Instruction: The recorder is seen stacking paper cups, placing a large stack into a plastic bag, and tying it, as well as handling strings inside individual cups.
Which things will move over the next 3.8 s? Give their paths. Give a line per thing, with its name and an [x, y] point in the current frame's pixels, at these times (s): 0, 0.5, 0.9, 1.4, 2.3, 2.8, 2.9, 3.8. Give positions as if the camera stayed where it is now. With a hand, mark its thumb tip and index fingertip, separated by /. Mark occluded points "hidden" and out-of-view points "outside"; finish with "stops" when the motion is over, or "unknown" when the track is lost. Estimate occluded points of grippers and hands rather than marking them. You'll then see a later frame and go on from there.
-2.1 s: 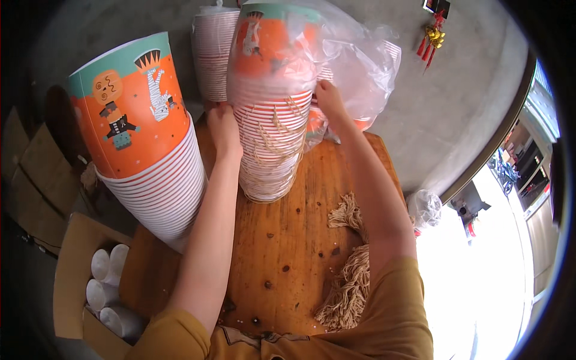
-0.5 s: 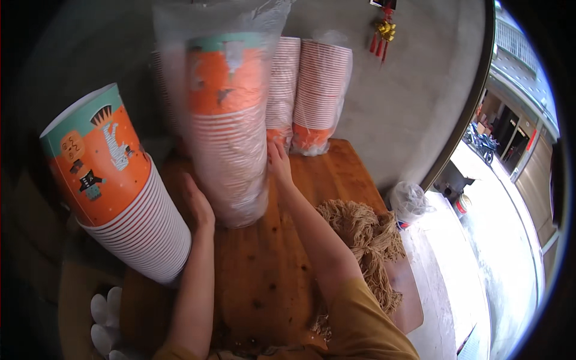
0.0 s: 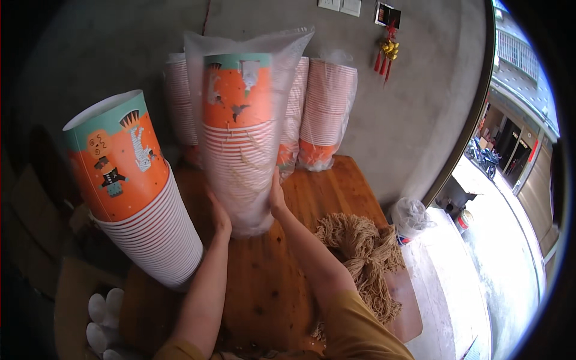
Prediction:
stack of paper cups with string handles: [239, 144] [261, 192] [279, 266] [248, 300] stops
clear plastic bag: [241, 126] [262, 186] [282, 251] [289, 276] [267, 325] [252, 339] [251, 335] outside
left hand: [206, 190]/[210, 183] [228, 199]/[230, 202] [262, 235]/[264, 242] [240, 311]/[244, 293] outside outside outside outside
right hand: [279, 166]/[265, 168] [302, 187]/[277, 198] [321, 238]/[300, 244] [311, 322]/[325, 301] outside outside outside outside

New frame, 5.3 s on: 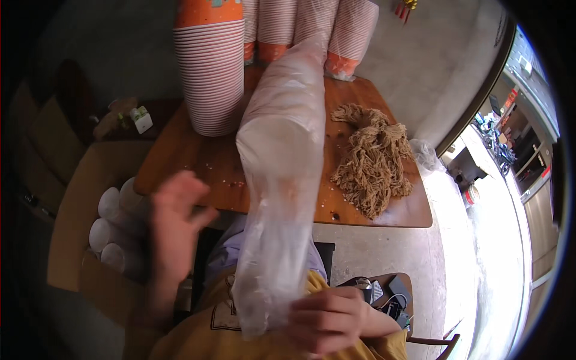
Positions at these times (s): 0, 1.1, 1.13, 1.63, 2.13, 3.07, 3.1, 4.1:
stack of paper cups with string handles: [286, 108] [297, 112] [297, 110] [301, 104] [301, 102] [301, 115] [300, 116] [311, 113]
clear plastic bag: [281, 171] [297, 133] [298, 132] [303, 117] [301, 107] [303, 122] [301, 124] [312, 134]
left hand: [163, 191]/[188, 176] [277, 177]/[284, 183] [284, 177]/[291, 187] [322, 162]/[327, 179] [323, 174]/[317, 196] [275, 121]/[261, 119] [274, 123]/[260, 121] [333, 185]/[338, 197]
right hand: [299, 337]/[292, 329] [302, 183]/[292, 192] [302, 187]/[294, 194] [320, 223]/[322, 215] [337, 61]/[342, 53] [303, 73]/[313, 76] [304, 75]/[313, 78] [324, 239]/[338, 219]

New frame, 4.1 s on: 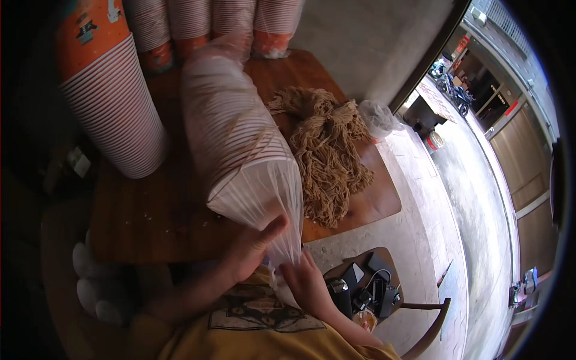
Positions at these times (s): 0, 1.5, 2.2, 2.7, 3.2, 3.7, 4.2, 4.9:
stack of paper cups with string handles: [236, 135] [234, 138] [238, 137] [207, 137] [183, 130] [179, 128] [167, 143] [165, 145]
clear plastic bag: [245, 153] [242, 159] [244, 154] [206, 142] [183, 130] [179, 128] [162, 152] [163, 151]
left hand: [278, 218]/[290, 215] [281, 282]/[287, 276] [281, 234]/[285, 250] [200, 232]/[198, 229] [159, 231]/[152, 223] [144, 227]/[139, 217] [139, 237]/[142, 235] [148, 236]/[158, 237]
right hand: [285, 266]/[294, 239] [316, 270]/[316, 289] [297, 275]/[285, 278] [243, 241]/[238, 232] [165, 237]/[154, 227] [138, 222]/[128, 218] [163, 251]/[154, 249] [188, 221]/[185, 211]

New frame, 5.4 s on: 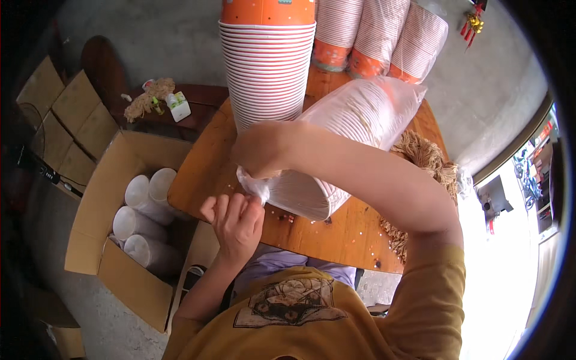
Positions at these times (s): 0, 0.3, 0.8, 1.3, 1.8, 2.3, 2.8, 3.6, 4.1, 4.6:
stack of paper cups with string handles: [351, 126] [355, 126] [356, 133] [350, 154] [364, 158] [374, 161] [374, 162] [378, 162] [373, 165] [362, 155]
clear plastic bag: [351, 126] [355, 126] [356, 134] [345, 157] [360, 161] [370, 167] [370, 169] [375, 165] [370, 173] [360, 159]
left hand: [253, 206]/[257, 200] [264, 195]/[263, 188] [279, 204]/[272, 196] [295, 216]/[297, 212] [333, 232]/[343, 225] [340, 238]/[344, 240] [344, 256]/[346, 240] [364, 225]/[365, 225] [355, 213]/[359, 214] [316, 156]/[320, 142]
right hand: [254, 171]/[257, 168] [240, 164]/[238, 153] [250, 187]/[242, 186] [303, 242]/[315, 234] [341, 228]/[349, 229] [350, 248]/[360, 242] [350, 248]/[353, 251] [359, 261]/[356, 262] [355, 268]/[352, 270] [376, 234]/[395, 209]

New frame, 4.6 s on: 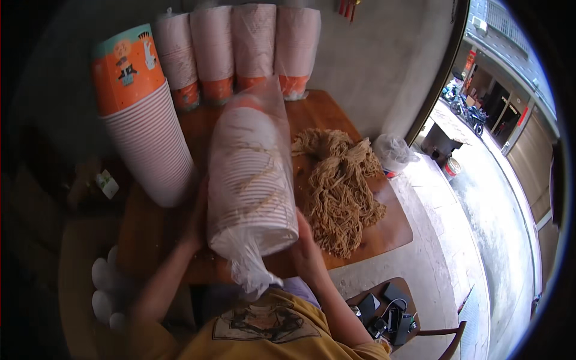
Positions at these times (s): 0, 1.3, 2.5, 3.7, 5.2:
stack of paper cups with string handles: [252, 175] [265, 54] [244, 29] stops
clear plastic bag: [252, 180] [265, 54] [244, 29] stops
unwrapped stack of orange paper cups: [146, 117] [146, 117] [146, 117] [146, 117] [267, 67]
bagged stack of paper cups: [296, 52] [296, 52] [329, 62] [324, 50] [324, 50]
left hand: [207, 196]/[212, 180] [250, 104]/[237, 100] [307, 127]/[307, 125] [257, 187]/[265, 188] [254, 89]/[238, 74]
right hand: [291, 240]/[298, 211] [264, 111]/[282, 91] [312, 89]/[332, 88] [289, 241]/[266, 227] [277, 101]/[290, 75]

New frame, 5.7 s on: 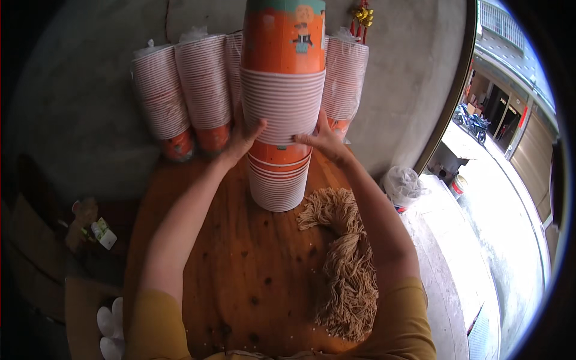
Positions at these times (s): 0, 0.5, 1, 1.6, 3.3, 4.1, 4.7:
unwrapped stack of orange paper cups: [282, 81] [225, 102] [255, 211] [270, 200] [279, 226] stops
orange paper cup: hidden hidden hidden hidden [120, 101] [150, 159] [213, 275]
left hand: [266, 121]/[245, 95] [192, 126]/[179, 96] [252, 270]/[228, 224] [250, 233]/[230, 190] [68, 161]/[76, 138] [138, 199]/[145, 184] [165, 288]/[172, 270]
right hand: [294, 139]/[312, 100] [250, 161]/[277, 88] [276, 272]/[286, 216] [282, 223]/[308, 175] [147, 211]/[209, 61] [189, 291]/[188, 249] unknown

